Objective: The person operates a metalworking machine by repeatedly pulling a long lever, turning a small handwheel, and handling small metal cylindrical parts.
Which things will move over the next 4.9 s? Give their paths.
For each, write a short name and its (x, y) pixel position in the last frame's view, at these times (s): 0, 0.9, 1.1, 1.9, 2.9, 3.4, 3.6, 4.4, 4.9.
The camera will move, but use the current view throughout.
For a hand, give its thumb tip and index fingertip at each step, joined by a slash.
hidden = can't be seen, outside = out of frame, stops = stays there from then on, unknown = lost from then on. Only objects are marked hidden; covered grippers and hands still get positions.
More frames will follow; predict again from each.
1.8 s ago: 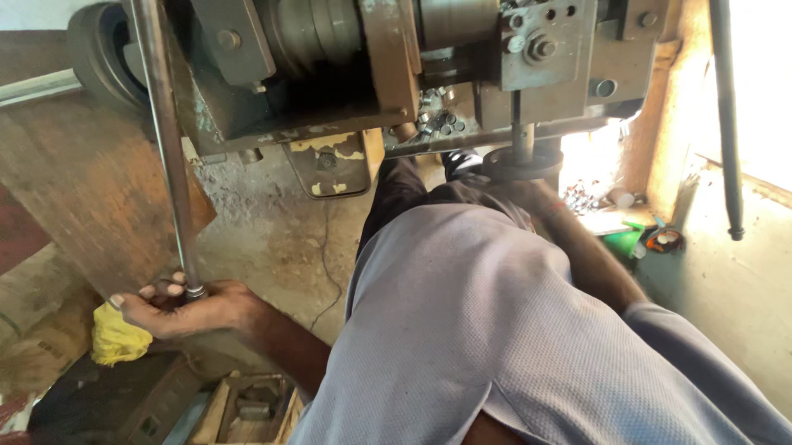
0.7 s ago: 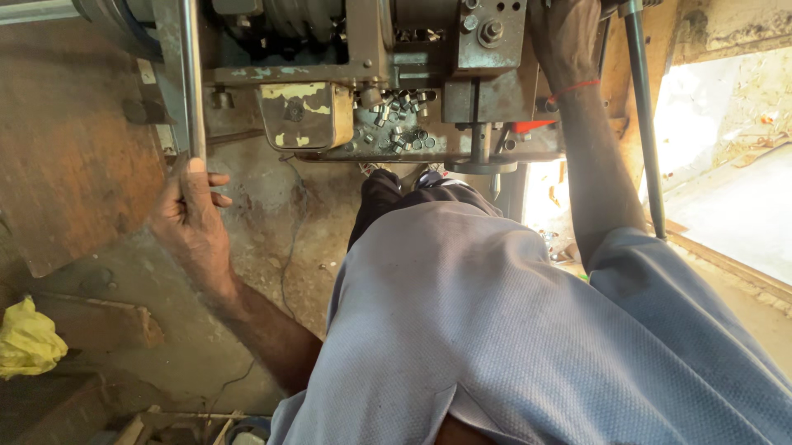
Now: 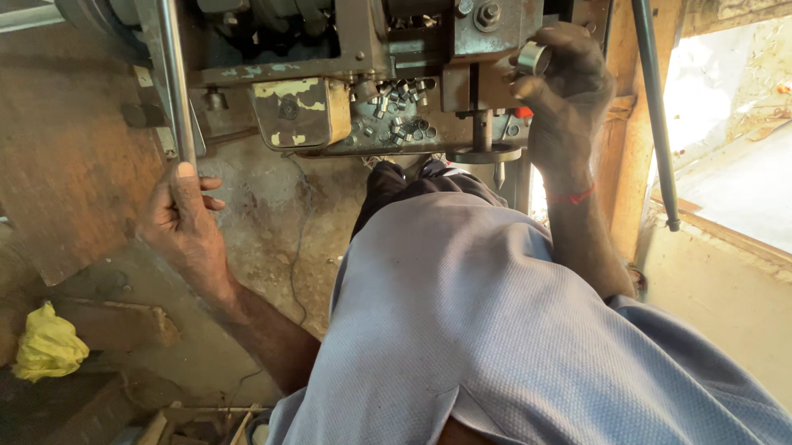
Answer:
long steel lever: (177, 87) (171, 95) (171, 95) (174, 106) (177, 104) (180, 105) (181, 106) (187, 113) (187, 114)
shiny metal sleeve: (532, 58) (488, 92) (490, 94) (462, 100) (494, 109) (478, 122) (474, 122) hidden hidden
right hand: (521, 86)/(543, 42) (479, 94)/(493, 81) (475, 97)/(492, 84) (456, 125)/(490, 27) (528, 101)/(501, 134) (508, 122)/(485, 140) (501, 121)/(484, 143) (410, 169)/(408, 167) (412, 157)/(416, 151)

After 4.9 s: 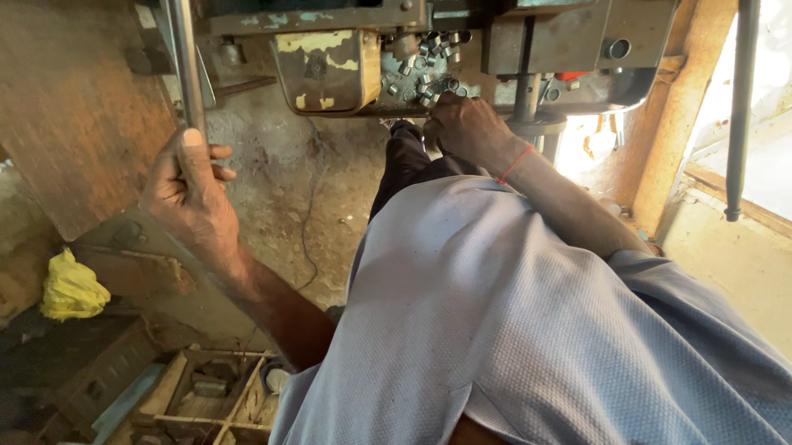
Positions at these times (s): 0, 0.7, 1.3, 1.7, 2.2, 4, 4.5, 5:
long steel lever: (187, 68) (176, 39) (182, 57) (184, 68) (183, 78) (188, 98) (174, 93) (160, 65)
left hand: (189, 134)/(204, 130) (181, 134)/(201, 137) (186, 145)/(205, 146) (188, 151)/(205, 151) (187, 156)/(202, 156) (187, 159)/(199, 154) (181, 172)/(194, 167) (170, 172)/(184, 169)
right hand: (430, 127)/(435, 120) (523, 84)/(538, 83) outside outside outside unknown

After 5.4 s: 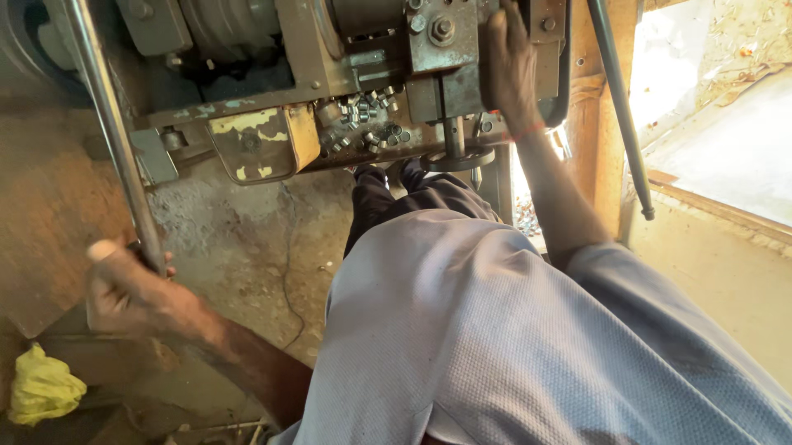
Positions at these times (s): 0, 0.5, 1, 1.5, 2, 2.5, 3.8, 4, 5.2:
long steel lever: (111, 130) (121, 150) (113, 146) (97, 97) (86, 89) (73, 91) (73, 99) (73, 97) (74, 104)
small handwheel: (458, 158) (458, 158) (458, 158) (455, 143) (456, 137) (446, 118) (442, 110) (441, 108) (437, 101)
left hand: (107, 249)/(140, 251) (49, 289)/(91, 270) (14, 317)/(66, 287) outside/(18, 275) outside outside outside outside outside
right hand: (498, 20)/(502, 8) (515, 194)/(522, 185) (497, 228)/(505, 216) (461, 156)/(472, 158) (417, 168)/(424, 185) (478, 172)/(468, 179) (449, 168)/(446, 160) (439, 181)/(439, 190) (519, 149)/(491, 185)

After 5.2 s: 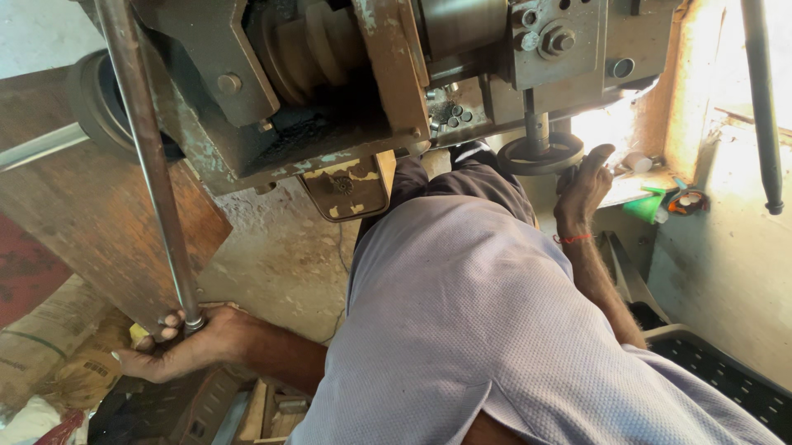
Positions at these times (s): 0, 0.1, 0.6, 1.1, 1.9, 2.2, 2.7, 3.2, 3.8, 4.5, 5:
right hand: (614, 147)/(574, 181) (616, 147)/(577, 181) (603, 149)/(567, 182) (550, 165)/(539, 167) (534, 175)/(525, 168) (510, 172)/(508, 170) (603, 145)/(564, 180) (540, 163)/(528, 183) (514, 170)/(513, 164) (525, 162)/(522, 155) (603, 142)/(553, 160)

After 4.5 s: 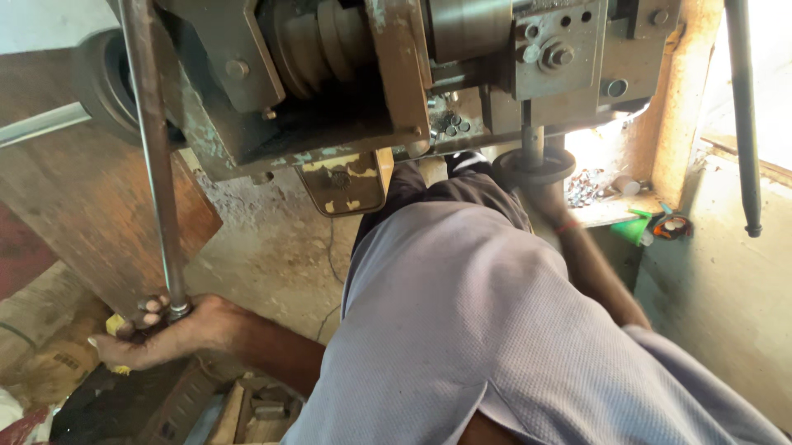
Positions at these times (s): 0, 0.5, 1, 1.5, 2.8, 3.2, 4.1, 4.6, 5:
long steel lever: (157, 151) (157, 150) (159, 152) (156, 155) (160, 154) (162, 155) (165, 156) (191, 159) (186, 157)
left hand: (91, 345)/(133, 333) (93, 342)/(132, 330) (94, 341)/(131, 329) (104, 345)/(137, 330) (96, 342)/(132, 329) (99, 342)/(133, 330) (107, 340)/(138, 328) (152, 340)/(172, 325) (145, 340)/(167, 328)
right hand: (523, 171)/(520, 165) (599, 156)/(550, 171) (517, 176)/(513, 179) (511, 189)/(506, 183) (599, 154)/(550, 162) (537, 170)/(524, 187) (513, 171)/(513, 173) (511, 166)/(513, 163) (502, 171)/(511, 169)

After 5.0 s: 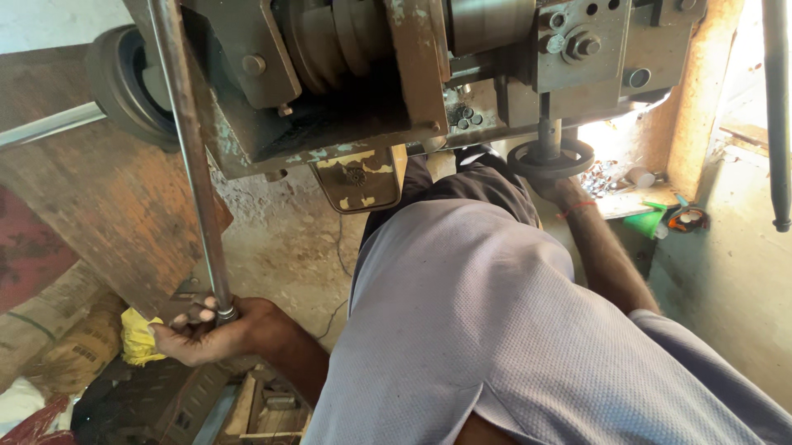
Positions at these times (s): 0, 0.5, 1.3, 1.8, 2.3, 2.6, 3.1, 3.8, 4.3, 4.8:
long steel lever: (194, 153) (174, 150) (174, 144) (171, 146) (175, 149) (180, 153) (172, 148) stops
left hand: (154, 336)/(176, 324) (113, 346)/(154, 331) (114, 342)/(149, 327) (113, 342)/(149, 331) (115, 338)/(148, 326) (133, 343)/(161, 323) (108, 340)/(142, 329) (110, 337)/(146, 325) (112, 339)/(147, 328) (117, 338)/(152, 323)
right hand: (510, 168)/(518, 166) (514, 189)/(507, 195) (603, 155)/(566, 161) (622, 148)/(581, 179) (565, 167)/(557, 167) (517, 176)/(516, 171) (543, 175)/(536, 164) (617, 152)/(566, 160) (538, 168)/(526, 187) (516, 196)/(513, 195)

